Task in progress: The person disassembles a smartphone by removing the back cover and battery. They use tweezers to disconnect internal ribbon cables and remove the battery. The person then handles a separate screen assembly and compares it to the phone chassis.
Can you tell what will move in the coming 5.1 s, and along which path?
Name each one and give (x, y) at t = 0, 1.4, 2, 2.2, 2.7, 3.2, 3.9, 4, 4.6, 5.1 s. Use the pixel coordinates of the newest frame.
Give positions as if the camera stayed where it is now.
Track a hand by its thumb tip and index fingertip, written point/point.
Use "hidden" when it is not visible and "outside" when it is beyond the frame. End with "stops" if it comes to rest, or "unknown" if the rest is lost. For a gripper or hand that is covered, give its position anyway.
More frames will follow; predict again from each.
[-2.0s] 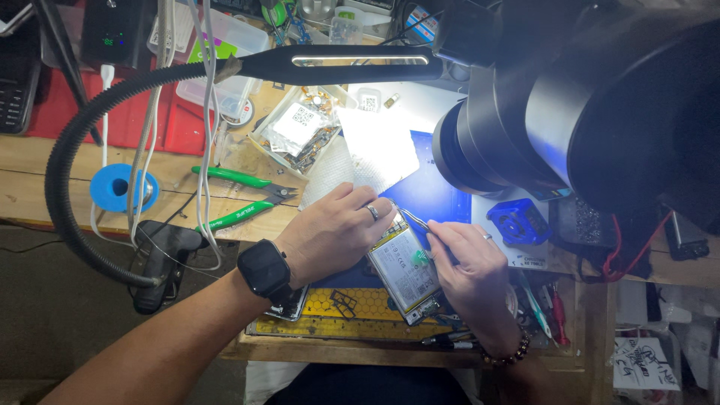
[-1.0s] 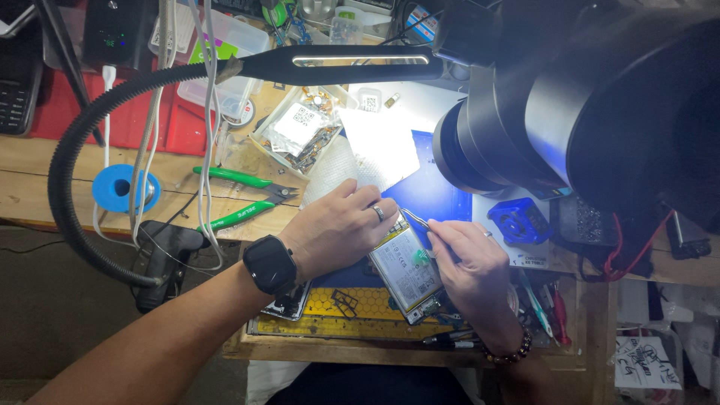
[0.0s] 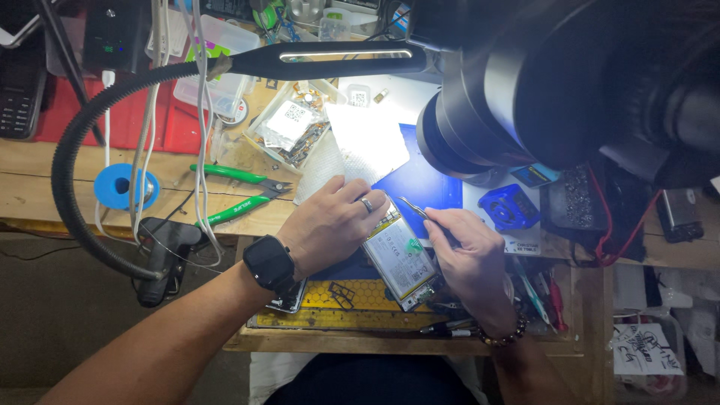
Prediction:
smartphone chassis: (397, 252) (396, 248) (394, 249) (395, 249) (394, 247) (394, 244) (382, 261) (370, 277) (282, 270) (270, 269)
silver phone battery: (399, 258) (399, 254) (398, 255) (399, 255) (399, 254) (400, 251) (387, 269) (376, 285) (287, 281) (275, 279)
metal tweezers: (429, 218) (421, 211) (418, 213) (427, 214) (444, 212) (449, 231) stops
white paper towel: (357, 149) (357, 149) (357, 149) (357, 149) (357, 149) (357, 149) (357, 149) (357, 149) (357, 149) (337, 153)
left hand: (368, 224)/(382, 201) (364, 219)/(376, 204) (365, 219)/(378, 202) (362, 218)/(373, 208) (357, 206)/(376, 203) (368, 224)/(375, 203) (355, 265)/(331, 231) (351, 283)/(337, 258) (265, 272)/(271, 250) (251, 268)/(257, 246)
right hand: (428, 222)/(428, 209) (425, 217)/(424, 207) (422, 220)/(421, 207) (431, 219)/(432, 206) (453, 229)/(450, 212) (434, 269)/(417, 257) (407, 283)/(392, 273) (399, 297)/(383, 285) (391, 276)/(391, 251) (352, 176)/(351, 175)

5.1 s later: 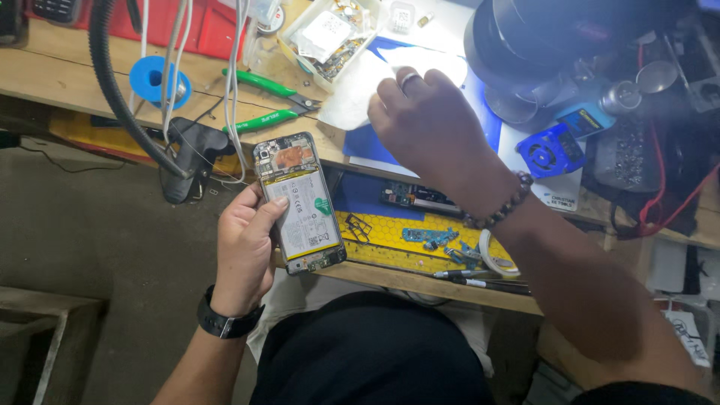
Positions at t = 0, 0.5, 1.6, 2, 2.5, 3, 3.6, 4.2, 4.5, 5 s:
smartphone chassis: (299, 204) (358, 179) (378, 184) (389, 219) (398, 241) (381, 241) (370, 244) (360, 236) (359, 239) (362, 231)
silver phone battery: (303, 215) (360, 193) (378, 196) (386, 232) (395, 251) (379, 253) (371, 254) (390, 264) (462, 248) (478, 251)
metal tweezers: (496, 169) (496, 169) (481, 154) (482, 152) (473, 150) stops
white paper towel: (382, 84) (410, 124) stops
left hand: (281, 199)/(288, 180) (343, 174)/(351, 153) (370, 178)/(375, 160) (379, 214)/(385, 189) (388, 233)/(396, 215) (347, 226)/(381, 210) (325, 225)/(387, 216) (319, 223)/(381, 214) (305, 219)/(376, 209) (311, 210)/(379, 201)
right hand: (393, 115)/(393, 114) (426, 200)/(442, 179) (482, 163)/(487, 157) (479, 177)/(487, 166) (464, 227)/(466, 225) (409, 247)/(410, 242) (394, 246)/(400, 244) (394, 267)/(411, 259) (490, 249)/(483, 240) (502, 247)/(509, 239)

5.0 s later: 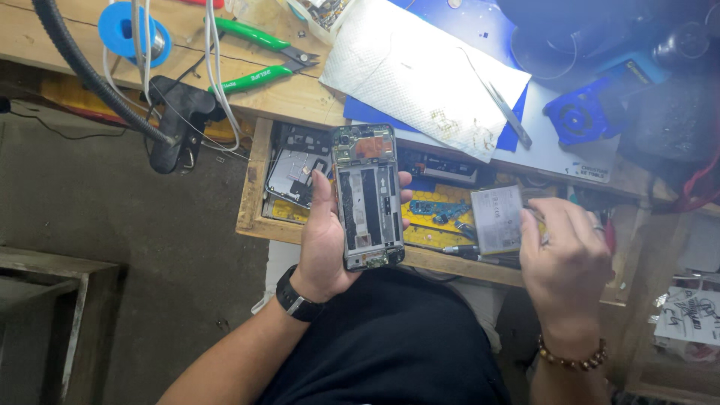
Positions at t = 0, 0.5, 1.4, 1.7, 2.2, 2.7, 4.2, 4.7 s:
smartphone chassis: (369, 197) (372, 195) (356, 202) (381, 193) (399, 145) (405, 143) (410, 148) (410, 149)
silver phone battery: (498, 219) (513, 230) stops
left hand: (311, 173)/(388, 162) (314, 170)/(395, 162) (221, 168)/(337, 131) (353, 114)/(376, 122) (423, 93)/(433, 82) (431, 89)/(442, 80) (444, 87)/(438, 87) (442, 87)/(435, 90)
right hand: (528, 216)/(536, 207) (406, 236)/(388, 219) (436, 218)/(414, 192) (454, 152)/(420, 137) (472, 87)/(466, 67) (461, 94)/(461, 78) (453, 102)/(457, 88) (458, 106)/(459, 89)

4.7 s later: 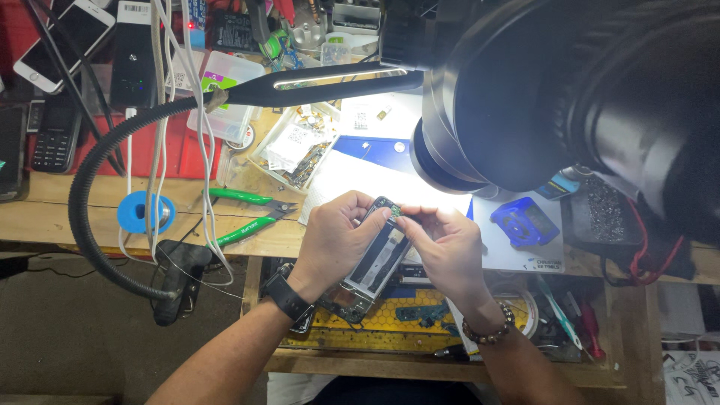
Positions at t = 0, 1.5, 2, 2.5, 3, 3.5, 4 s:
right hand: (403, 221)/(402, 209) (403, 215)/(398, 206) (400, 215)/(399, 206) (399, 213)/(397, 205) (408, 236)/(412, 223) (400, 292)/(402, 276) (394, 296)/(394, 281)

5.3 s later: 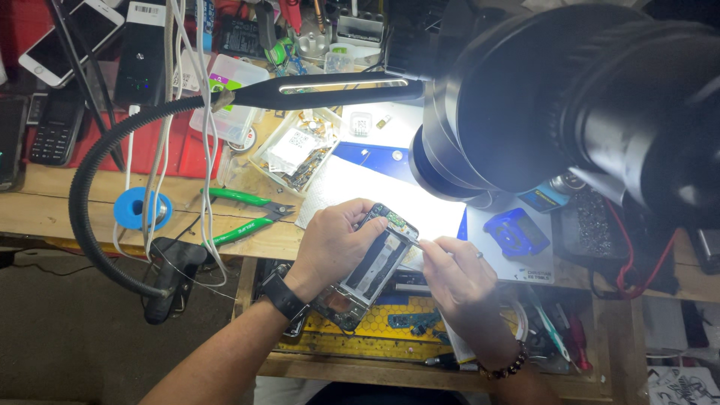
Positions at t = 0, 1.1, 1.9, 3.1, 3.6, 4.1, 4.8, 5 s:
metal tweezers: (419, 243) (419, 242) (419, 242) (420, 244) (434, 232) hidden hidden hidden
right hand: (425, 260)/(425, 242) (422, 255)/(424, 239) (423, 253)/(425, 239) (424, 256)/(425, 241) (438, 243)/(432, 225) (402, 224)/(401, 206) (391, 223)/(389, 213) (390, 222)/(389, 212)

